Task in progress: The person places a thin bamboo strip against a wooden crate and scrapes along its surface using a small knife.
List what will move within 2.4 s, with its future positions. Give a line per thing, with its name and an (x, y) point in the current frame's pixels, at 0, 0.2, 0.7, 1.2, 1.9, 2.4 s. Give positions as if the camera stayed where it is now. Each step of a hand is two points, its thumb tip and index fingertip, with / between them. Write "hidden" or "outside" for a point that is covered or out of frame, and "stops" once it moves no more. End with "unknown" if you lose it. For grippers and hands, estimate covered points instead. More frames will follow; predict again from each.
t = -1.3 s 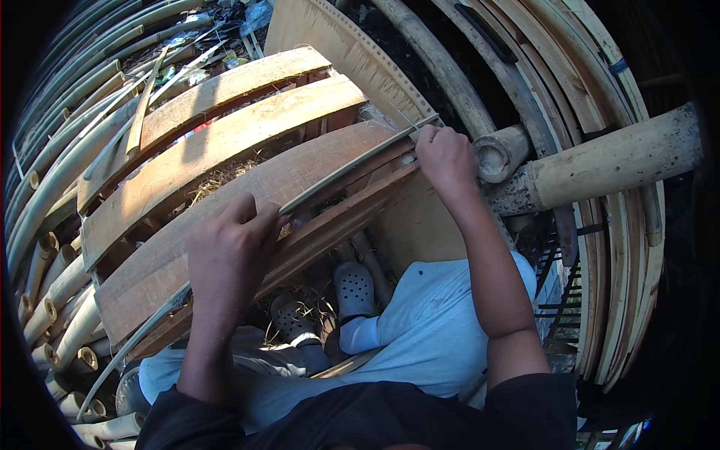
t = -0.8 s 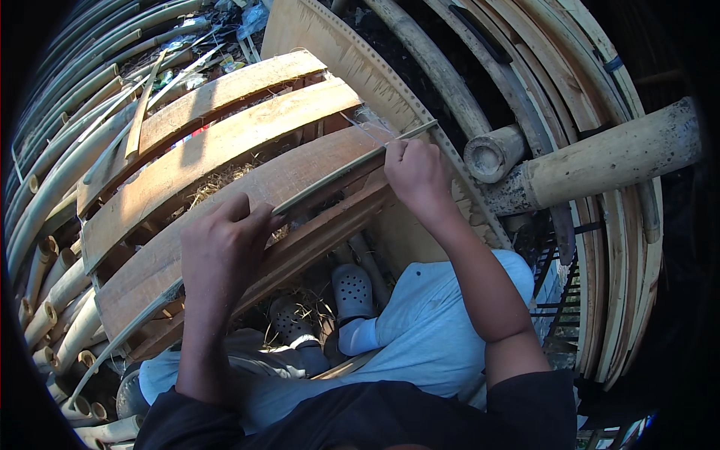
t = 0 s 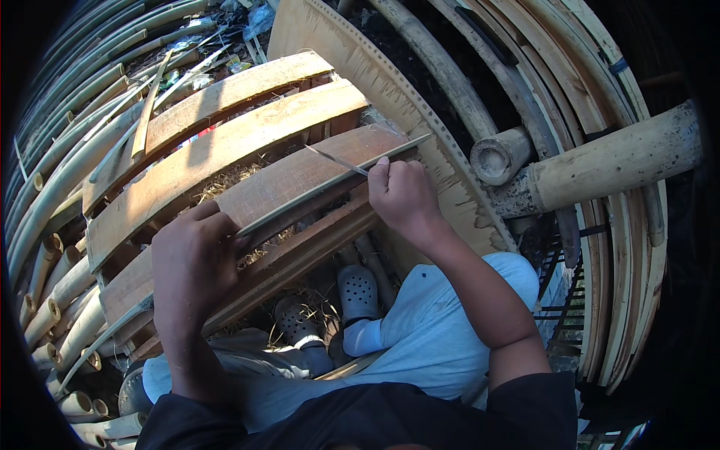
thin bamboo strip: (273, 214) (283, 204) (285, 201) (291, 203) stops
small knife: (353, 168) (355, 168) (368, 153) (368, 154) (387, 133) (366, 156)
left hand: (240, 245)/(234, 229) (275, 232)/(272, 209) (271, 219)/(265, 209) (281, 218)/(267, 215) stops
right hand: (380, 159)/(387, 188) (378, 159)/(384, 187) (392, 151)/(398, 180) (395, 150)/(400, 176) (406, 140)/(410, 166) (391, 153)/(398, 179)

